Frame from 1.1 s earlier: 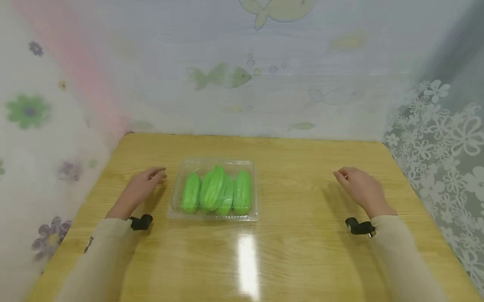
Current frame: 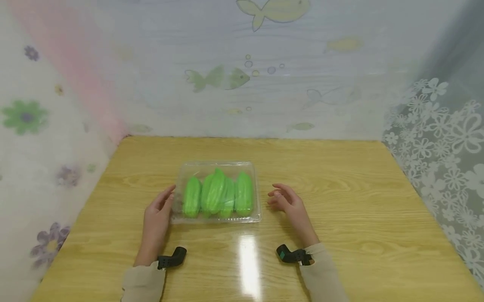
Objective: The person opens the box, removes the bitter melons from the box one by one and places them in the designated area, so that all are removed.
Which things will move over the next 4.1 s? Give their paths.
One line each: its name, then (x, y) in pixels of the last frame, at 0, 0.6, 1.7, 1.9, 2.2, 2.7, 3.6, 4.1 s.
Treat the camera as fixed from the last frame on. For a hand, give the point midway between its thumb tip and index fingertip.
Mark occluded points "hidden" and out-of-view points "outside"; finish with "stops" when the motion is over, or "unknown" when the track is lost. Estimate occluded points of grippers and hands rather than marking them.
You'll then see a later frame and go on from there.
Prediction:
clear plastic clamshell box: (216, 193) (224, 193) (217, 181) stops
green bitter melon: (215, 191) (222, 191) (215, 180) (214, 176) (215, 176) (215, 175) (219, 173) (216, 178)
right hand: (272, 189) (264, 193) (250, 192) (251, 190) (249, 188) (250, 190) (254, 188) (252, 193)

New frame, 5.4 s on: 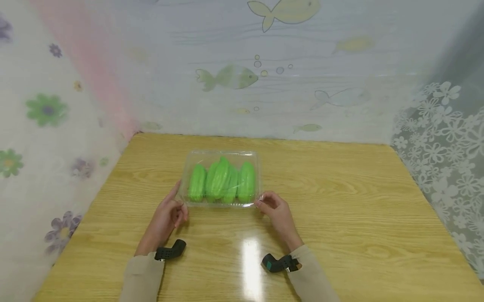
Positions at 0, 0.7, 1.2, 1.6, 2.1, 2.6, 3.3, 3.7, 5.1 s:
right hand: (255, 202) (257, 202) (254, 201) (253, 196) (253, 186) (254, 186) (253, 177) (252, 173) (252, 171)

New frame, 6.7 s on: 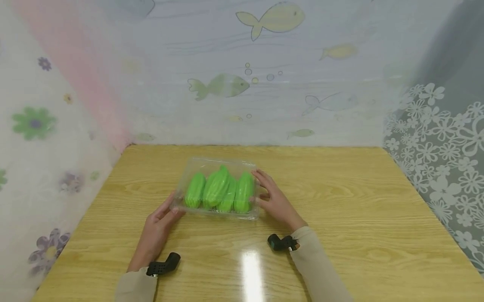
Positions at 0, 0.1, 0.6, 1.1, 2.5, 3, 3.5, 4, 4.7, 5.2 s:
clear plastic clamshell box: (218, 189) (218, 189) (218, 189) (218, 190) (220, 192) (216, 194) (216, 198) stops
green bitter melon: (217, 186) (217, 186) (216, 187) (217, 187) (218, 190) (215, 194) (215, 198) (217, 200) (218, 206) (218, 206)

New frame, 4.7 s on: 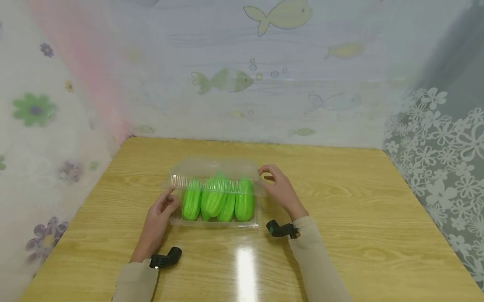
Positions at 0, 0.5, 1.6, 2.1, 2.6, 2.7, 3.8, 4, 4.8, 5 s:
left hand: (174, 192) (176, 194) (176, 196) (176, 197) (176, 200) stops
right hand: (254, 178) (255, 177) (256, 165) (257, 162) (256, 160) (256, 160) (257, 161) stops

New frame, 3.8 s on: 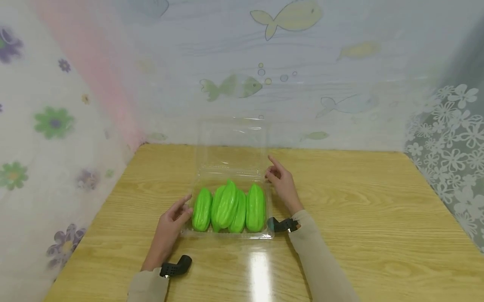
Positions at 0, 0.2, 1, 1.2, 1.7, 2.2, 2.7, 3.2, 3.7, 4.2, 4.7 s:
left hand: (189, 202) (189, 203) (189, 202) (189, 202) (189, 203) (189, 203) (190, 200) (190, 187) (183, 193) (184, 197) (183, 198)
right hand: (266, 164) (265, 165) (266, 167) (265, 167) (265, 168) (265, 168) (267, 171) (274, 175) (274, 168) (263, 170) (246, 171)

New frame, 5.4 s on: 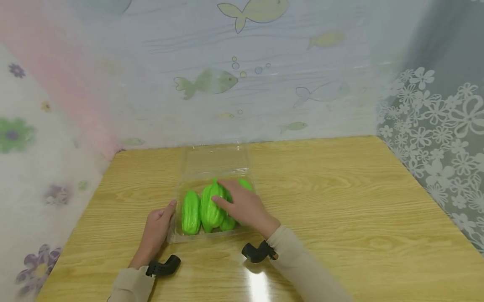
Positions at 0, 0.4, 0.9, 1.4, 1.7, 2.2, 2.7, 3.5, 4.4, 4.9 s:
green bitter melon: (215, 205) (213, 204) (211, 205) (211, 205) (221, 193) (244, 176) (259, 171) (278, 177) (279, 181) (275, 184)
right hand: (213, 189) (207, 192) (203, 196) (205, 193) (216, 181) (243, 163) (258, 158) (275, 163) (275, 168) (273, 171)

